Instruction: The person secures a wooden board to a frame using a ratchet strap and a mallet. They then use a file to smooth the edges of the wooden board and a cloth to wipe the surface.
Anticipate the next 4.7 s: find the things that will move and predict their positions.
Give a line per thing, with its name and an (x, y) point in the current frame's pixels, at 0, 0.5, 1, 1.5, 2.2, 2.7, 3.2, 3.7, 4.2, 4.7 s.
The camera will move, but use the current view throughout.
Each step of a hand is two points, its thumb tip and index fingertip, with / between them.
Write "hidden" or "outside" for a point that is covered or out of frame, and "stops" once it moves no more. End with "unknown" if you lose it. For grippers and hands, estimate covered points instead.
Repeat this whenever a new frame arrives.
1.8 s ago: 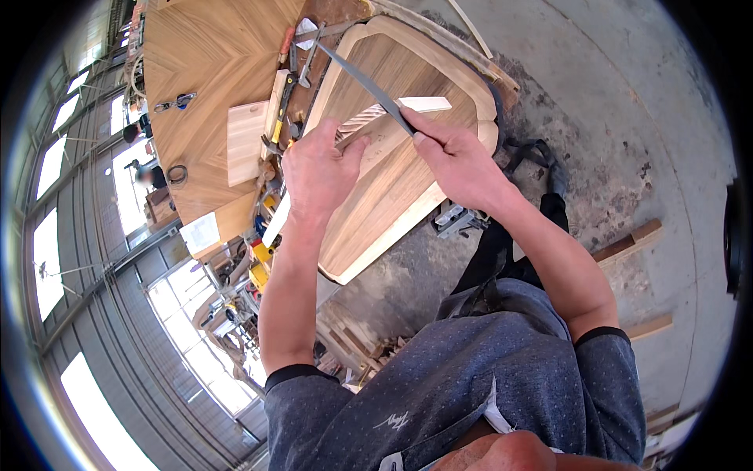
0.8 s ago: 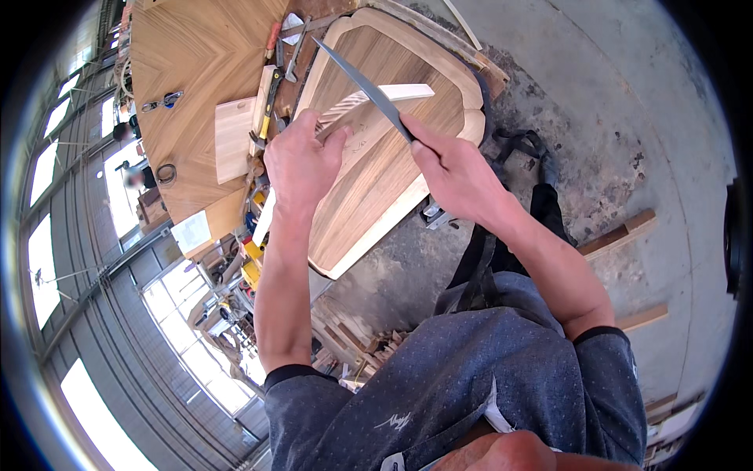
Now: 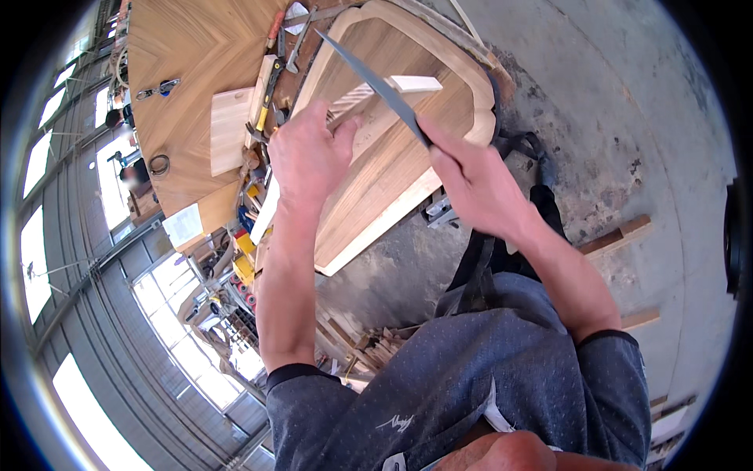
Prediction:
small curved wooden board: (361, 126) (361, 126) (361, 123) (356, 122) (387, 157) (413, 165) (429, 162) (432, 158) (441, 150) (436, 144)
long metal file: (392, 100) (396, 109) (384, 88) (382, 86) (496, 96) (535, 185) (521, 180) (511, 166) (520, 168) (521, 165)
left hand: (356, 121)/(328, 121) (351, 120)/(324, 116) (354, 119)/(325, 120) (349, 116)/(322, 113) (412, 181)/(396, 154) (488, 187)/(470, 150) (438, 123)/(383, 98) (440, 121)/(386, 94) (472, 136)/(437, 86) (482, 137)/(453, 86)
right hand: (441, 153)/(424, 128) (445, 164)/(429, 132) (426, 130)/(410, 102) (428, 131)/(412, 104) (494, 149)/(489, 127) (538, 213)/(528, 215) (526, 213)/(527, 193) (514, 203)/(519, 187) (523, 207)/(523, 191) (525, 197)/(527, 183)

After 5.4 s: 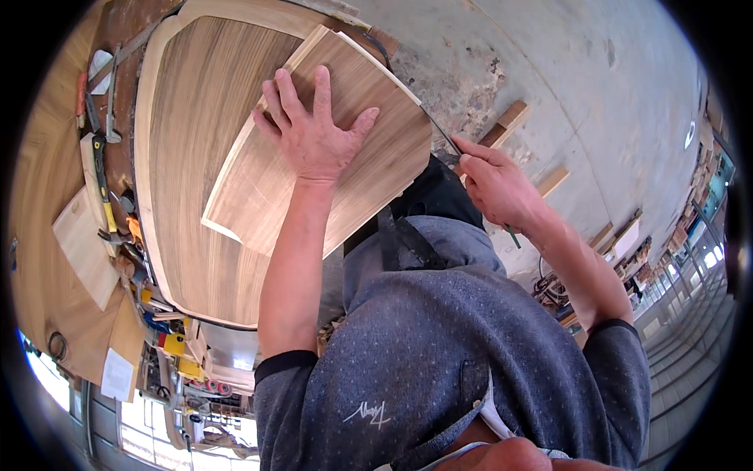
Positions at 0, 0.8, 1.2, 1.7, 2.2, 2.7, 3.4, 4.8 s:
long metal file: (440, 130) (426, 112) (436, 125) (428, 117) (439, 130) (431, 125) (440, 139) (426, 115)
right hand: (465, 159)/(447, 145) (448, 141)/(435, 129) (457, 154)/(441, 138) (451, 148)/(437, 133) (457, 156)/(442, 139) (451, 151)/(439, 138) (460, 166)/(447, 150) (446, 142)/(436, 130)

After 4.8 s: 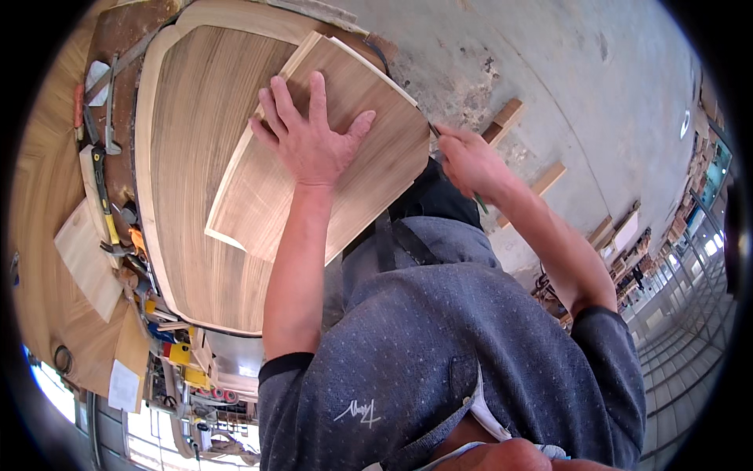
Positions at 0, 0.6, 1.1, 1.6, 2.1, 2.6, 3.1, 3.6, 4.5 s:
small curved wooden board: (324, 148) (326, 151) (325, 154) (318, 176) (178, 179) (175, 174) (168, 187) stops
long metal file: (426, 119) (425, 116) (439, 146) (471, 121) (410, 67) (307, 19) (272, 15) stops
left hand: (371, 111)/(319, 69) (369, 110)/(318, 70) (365, 112)/(310, 69) (395, 184)/(410, 143) (161, 96)/(112, 80) (162, 82)/(117, 88) (163, 78)/(115, 93) (162, 78)/(111, 91) (160, 72)/(102, 87)
right hand: (446, 145)/(435, 133) (447, 143)/(429, 127) (462, 174)/(446, 159) (485, 156)/(473, 128) (449, 136)/(418, 91) (382, 85)/(340, 35) (349, 67)/(315, 31) (354, 62)/(314, 28) (351, 61)/(312, 28)

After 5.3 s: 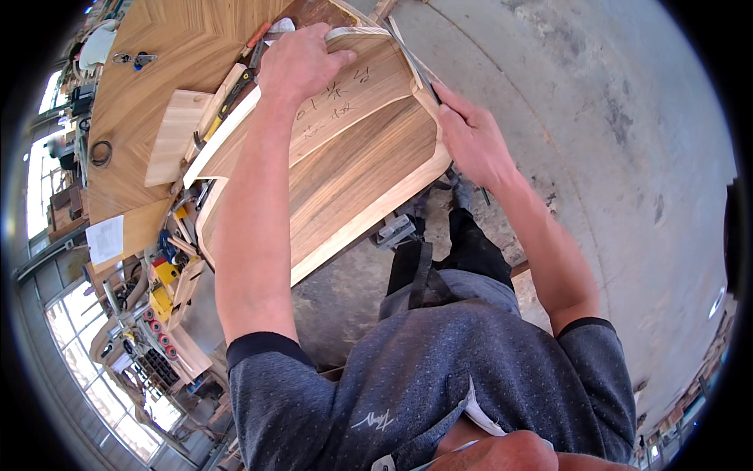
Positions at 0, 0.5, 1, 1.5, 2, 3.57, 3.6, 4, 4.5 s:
small curved wooden board: (311, 113) (311, 114) (315, 110) (314, 111) (320, 111) (327, 111) stops
long metal file: (419, 71) (410, 60) (402, 43) (406, 54) (426, 42) (396, 42) (396, 50) (403, 55) (400, 59)
left hand: (351, 56)/(324, 45) (353, 60)/(324, 49) (354, 62)/(327, 52) (352, 65)/(323, 52) (353, 66)/(323, 53) (348, 76)/(317, 65) stops
right hand: (442, 110)/(432, 91) (438, 95)/(430, 76) (431, 83)/(422, 68) (432, 95)/(423, 75) (444, 68)/(438, 55) (420, 90)/(407, 70) (420, 91)/(408, 71) (428, 104)/(415, 90) (425, 105)/(415, 83)

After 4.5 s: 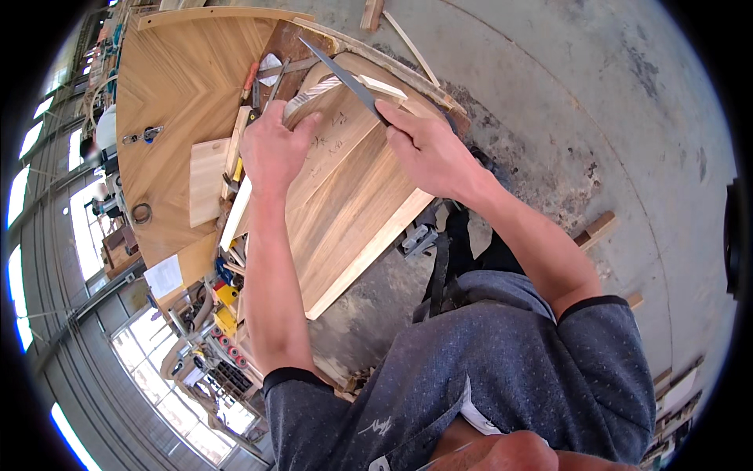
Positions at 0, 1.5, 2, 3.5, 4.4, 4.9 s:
long metal file: (358, 88) (349, 88) (355, 83) (354, 87) (344, 70) (346, 79)
left hand: (318, 116)/(290, 115) (316, 111)/(287, 114) stops
right hand: (394, 129)/(383, 105) (389, 130)/(377, 106) (391, 121)/(377, 94) (389, 122)/(378, 99) (380, 105)/(366, 85) (384, 113)/(372, 90)

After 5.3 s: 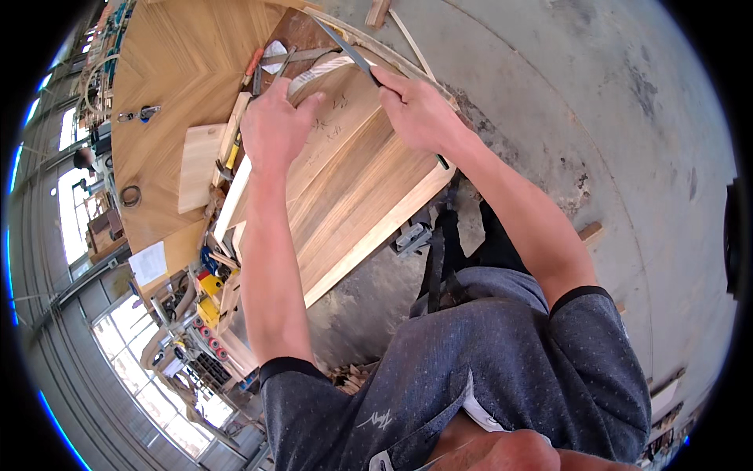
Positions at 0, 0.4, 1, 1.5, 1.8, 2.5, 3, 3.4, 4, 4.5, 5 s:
small curved wooden board: (312, 139) (307, 138) (310, 134) (365, 198) (368, 185) (361, 190) stops
long metal file: (359, 60) (371, 54) (348, 84) (449, 84) (451, 90) (480, 128) (409, 76) (313, 109) (363, 181) (338, 210) (319, 213)
white sandpaper sheet: (274, 57) (274, 57) (274, 57) (274, 57) (274, 57) (281, 51) (239, 39) (291, 96) (322, 185) (316, 206) (298, 200)
left hand: (321, 96)/(293, 93) (319, 97)/(290, 96) (326, 97)/(299, 99) (432, 204)/(422, 177) (442, 202)/(426, 171) (297, 44)/(294, 46) (244, 58)/(245, 53) (311, 137)/(315, 120) (320, 203)/(340, 183) (326, 211)/(337, 201) (319, 203)/(319, 200)
right hand: (391, 96)/(380, 80) (401, 83)/(390, 70) (399, 118)/(386, 93) (458, 110)/(447, 93) (461, 126)/(456, 104) (474, 184)/(482, 155) (421, 127)/(412, 99) (347, 150)/(336, 152) (410, 223)/(402, 216) (418, 238)/(384, 212) (389, 247)/(368, 218)

